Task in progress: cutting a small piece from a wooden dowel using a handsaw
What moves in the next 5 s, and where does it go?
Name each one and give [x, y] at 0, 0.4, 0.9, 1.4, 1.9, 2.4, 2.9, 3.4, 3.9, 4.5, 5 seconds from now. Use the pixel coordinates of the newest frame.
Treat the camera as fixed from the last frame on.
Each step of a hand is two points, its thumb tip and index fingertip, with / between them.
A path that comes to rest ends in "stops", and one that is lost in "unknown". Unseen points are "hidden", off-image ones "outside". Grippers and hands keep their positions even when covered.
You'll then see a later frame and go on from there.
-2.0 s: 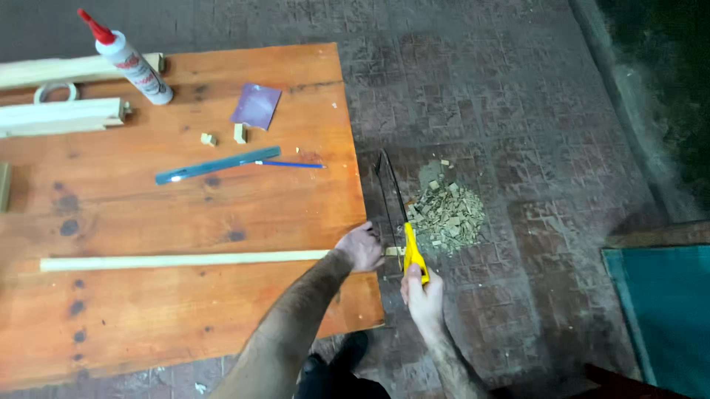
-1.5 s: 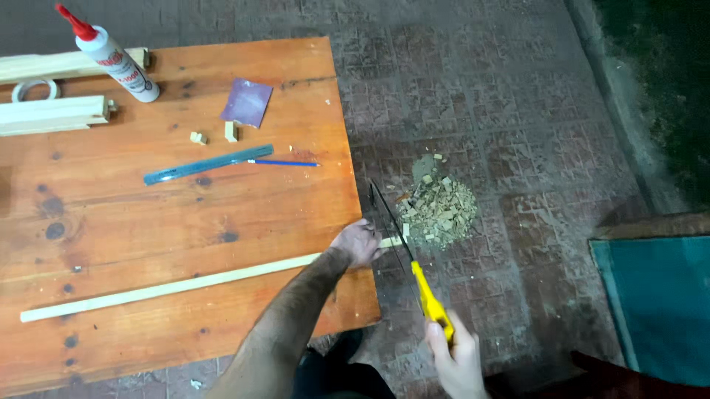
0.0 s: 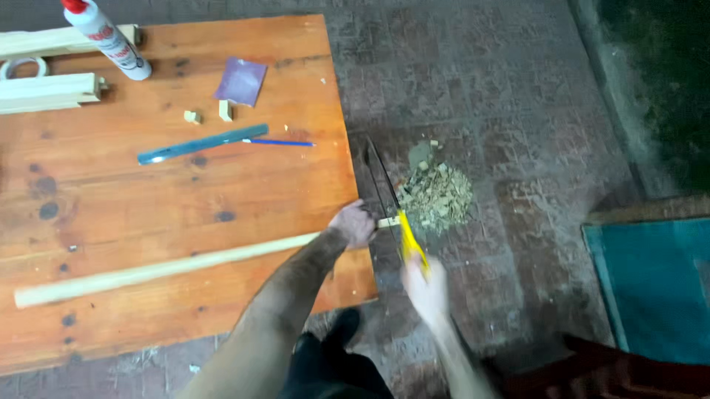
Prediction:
hacksaw with yellow handle: [403, 217] [397, 212] [403, 226] [407, 233] [410, 239] [452, 254] [452, 257] [455, 267] [453, 272] [419, 242] [409, 229]
long thin wooden dowel: [211, 259] [208, 259] [211, 269] [210, 269] [207, 272] [208, 280] [207, 291] [212, 293] [211, 277] [209, 261] [211, 259]
left hand: [378, 232]/[364, 235] [377, 241]/[368, 235] [381, 240]/[371, 232] [384, 237]/[370, 231] [381, 235]/[369, 226] [386, 235]/[372, 227] [385, 245]/[374, 236] [386, 257]/[376, 250] [385, 244]/[375, 235] [380, 240]/[369, 233] [382, 235]/[370, 230]
right hand: [409, 261]/[406, 283] [407, 246]/[404, 268] [415, 270]/[413, 296] [416, 272]/[412, 296] [423, 274]/[420, 297] [475, 317]/[461, 341] [465, 308]/[457, 326] [468, 315]/[460, 336] [468, 320]/[460, 338] [429, 287]/[421, 302] [417, 268]/[410, 287]

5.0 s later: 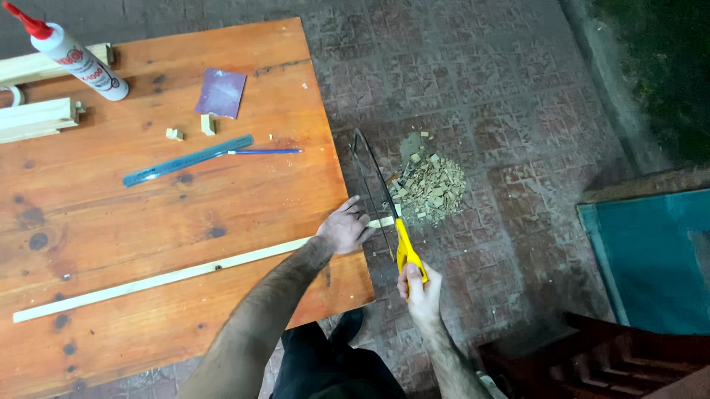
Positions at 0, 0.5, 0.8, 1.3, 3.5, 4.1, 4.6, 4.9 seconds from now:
hacksaw with yellow handle: [399, 224] [401, 234] [400, 239] [403, 232] [410, 257] [399, 217] [399, 220] [412, 263]
right hand: [410, 263]/[404, 281] [412, 273]/[403, 293] [410, 280]/[404, 299] [415, 269]/[408, 294] [416, 281]/[413, 300] [407, 265]/[404, 274] [408, 263]/[403, 288] [421, 303]/[416, 329]

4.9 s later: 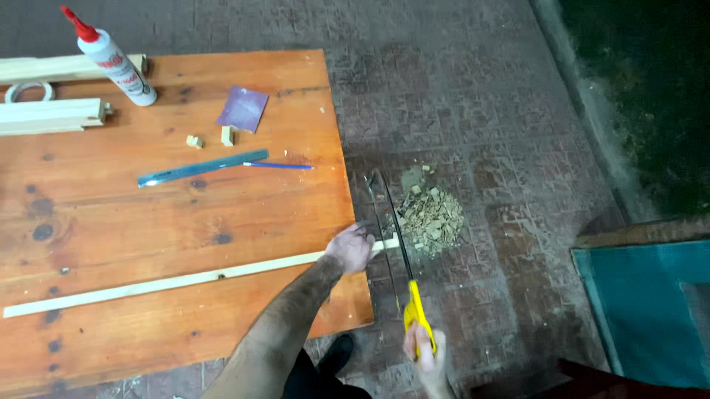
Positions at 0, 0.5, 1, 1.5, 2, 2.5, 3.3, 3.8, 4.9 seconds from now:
hacksaw with yellow handle: [413, 286] [412, 269] [412, 262] [409, 250] [393, 232] [391, 215] [400, 236] [407, 243] [422, 250]
right hand: [420, 326]/[413, 353] [418, 305]/[412, 331] [422, 302]/[417, 310] [418, 284]/[411, 309] [398, 255]/[398, 275] [400, 235]/[397, 257] [406, 258]/[406, 284] [416, 277]/[414, 295] [437, 292]/[426, 311]

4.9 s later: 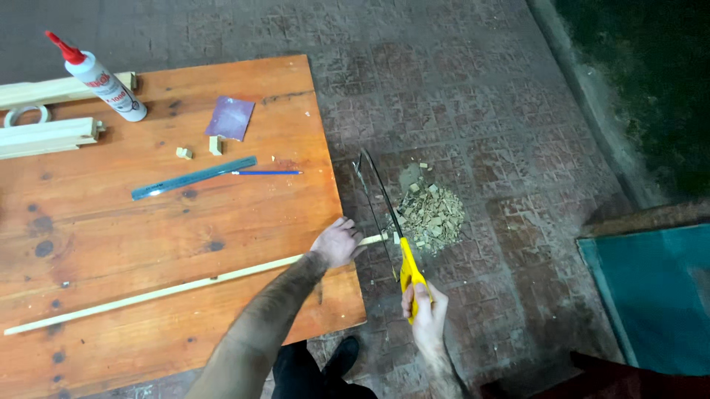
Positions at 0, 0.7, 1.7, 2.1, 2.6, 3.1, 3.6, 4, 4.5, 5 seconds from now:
hacksaw with yellow handle: [404, 243] [387, 235] [373, 214] [365, 202] [372, 206] [378, 212] [390, 253] [399, 235] [388, 236] [300, 218]
long thin wooden dowel: [200, 283] [203, 284] [197, 277] [197, 279] [199, 275] [199, 277] [193, 278] [191, 280] [188, 284] [172, 274]
left hand: [367, 247]/[354, 239] [368, 244]/[356, 240] [365, 245]/[358, 238] [366, 246]/[359, 239] [369, 244]/[358, 241] [367, 245]/[357, 242] [367, 245]/[357, 241] [363, 244]/[354, 235] [314, 255]/[319, 246] [292, 274]/[285, 268]
right hand: [419, 283]/[411, 302] [403, 276]/[398, 294] [388, 243]/[383, 273] [376, 229]/[373, 250] [387, 236]/[387, 255] [394, 242]/[393, 264] [408, 292]/[409, 312] [411, 272]/[411, 293] [397, 275]/[397, 290] [315, 250]/[331, 250]

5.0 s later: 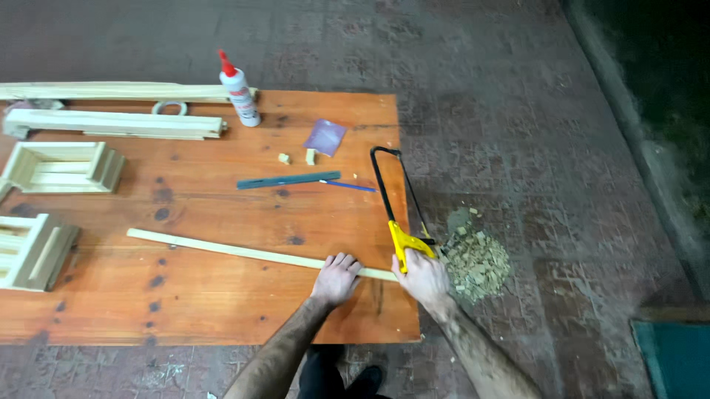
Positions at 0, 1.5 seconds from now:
hacksaw with yellow handle: [394, 225] [355, 140]
left hand: [360, 279]/[356, 272] [310, 247]/[308, 238]
right hand: [394, 258]/[407, 261] [362, 200]/[371, 194]

